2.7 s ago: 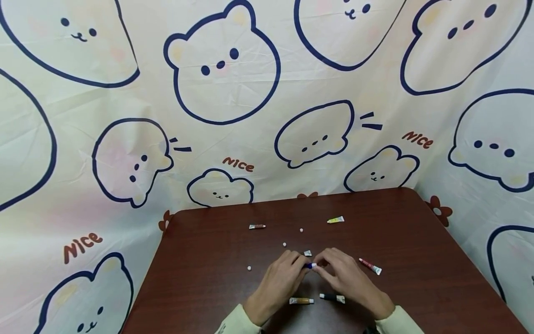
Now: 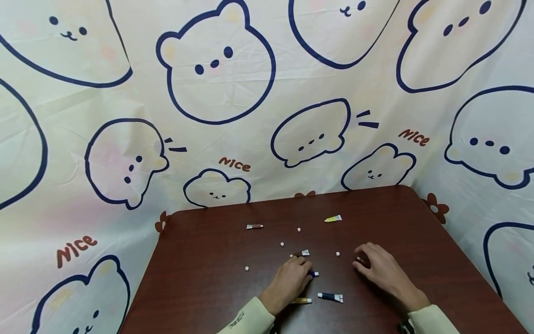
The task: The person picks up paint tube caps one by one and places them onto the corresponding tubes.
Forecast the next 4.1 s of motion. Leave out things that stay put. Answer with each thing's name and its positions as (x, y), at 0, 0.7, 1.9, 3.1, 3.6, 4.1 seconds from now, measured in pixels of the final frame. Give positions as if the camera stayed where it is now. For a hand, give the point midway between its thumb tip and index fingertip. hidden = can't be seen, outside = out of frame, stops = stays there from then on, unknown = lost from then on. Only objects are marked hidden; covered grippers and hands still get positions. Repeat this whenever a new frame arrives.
red paint tube: (362, 261) (363, 262) (363, 263) (360, 257) (356, 256) (352, 256)
small white cap: (247, 268) (247, 268) hidden hidden hidden (256, 258)
left hand: (305, 274) (293, 269) (252, 260) (240, 268) (244, 263) (250, 260)

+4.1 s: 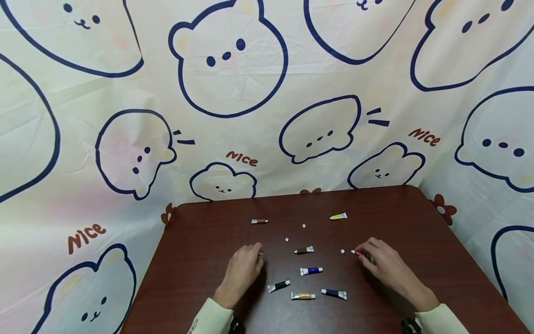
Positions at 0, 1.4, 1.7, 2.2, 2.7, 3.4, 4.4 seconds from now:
red paint tube: (359, 254) (341, 255) (338, 255) (333, 257) (326, 260) (318, 265) (316, 266)
small white cap: (261, 253) (279, 254) (283, 254) (290, 256) (298, 259) (305, 264) (309, 265)
left hand: (255, 255) (274, 255) (278, 256) (286, 258) (293, 261) (300, 265) (304, 267)
right hand: (353, 254) (334, 256) (331, 257) (327, 259) (320, 261) (313, 265) (309, 267)

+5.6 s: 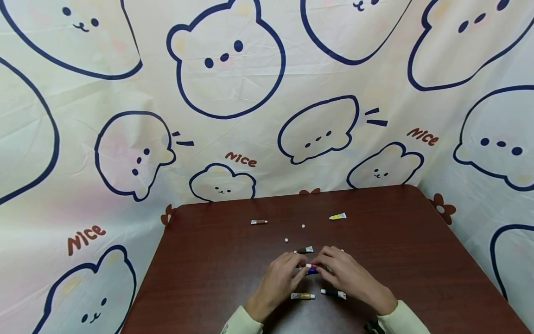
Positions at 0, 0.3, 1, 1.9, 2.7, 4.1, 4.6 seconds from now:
red paint tube: (315, 266) (314, 267) (314, 267) (315, 267) (316, 268) (328, 260) (336, 258)
small white cap: (309, 265) (309, 266) (309, 267) (311, 267) (312, 268) (320, 259) (330, 256)
left hand: (303, 267) (304, 267) (304, 267) (306, 269) (306, 269) (284, 250) (273, 242)
right hand: (309, 268) (308, 268) (308, 269) (309, 270) (310, 270) (320, 264) (329, 260)

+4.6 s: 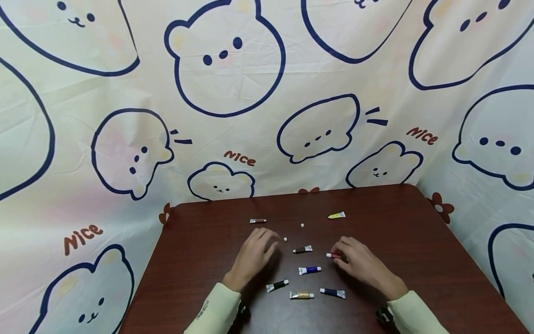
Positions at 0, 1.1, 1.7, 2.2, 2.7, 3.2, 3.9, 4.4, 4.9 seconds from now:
red paint tube: (335, 257) (350, 262) (351, 264) stops
small white cap: (329, 255) (343, 261) (345, 262) stops
left hand: (273, 241) (260, 226) (256, 224) (253, 220) (254, 218) (256, 217) (258, 217) (257, 221) (257, 221)
right hand: (328, 259) (343, 264) (343, 266) (343, 266) (343, 266) (341, 260) (337, 249) stops

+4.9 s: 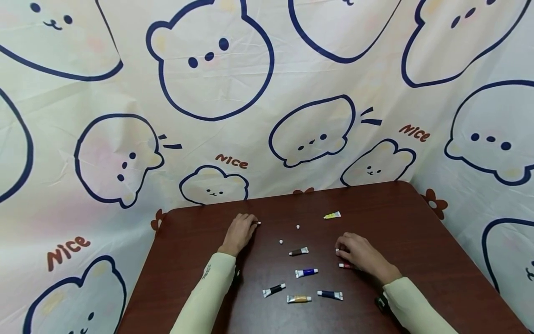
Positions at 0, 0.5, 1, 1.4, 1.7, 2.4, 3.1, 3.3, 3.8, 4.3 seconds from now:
reddish-brown paint tube: (255, 223) (258, 224) (264, 228) (271, 231) (274, 232) (282, 236) (292, 242) (294, 243) (300, 249) (306, 255)
small white cap: (337, 250) (336, 248) (336, 248) (335, 247) (334, 246) (331, 248) (325, 249) (324, 250) (322, 253) (319, 256)
left hand: (252, 224) (255, 226) (261, 229) (267, 232) (270, 233) (279, 238) (288, 244) (291, 245) (297, 250) (302, 257)
right hand: (331, 252) (331, 249) (331, 250) (330, 250) (327, 249) (324, 251) (319, 252) (318, 252) (316, 254) (312, 257)

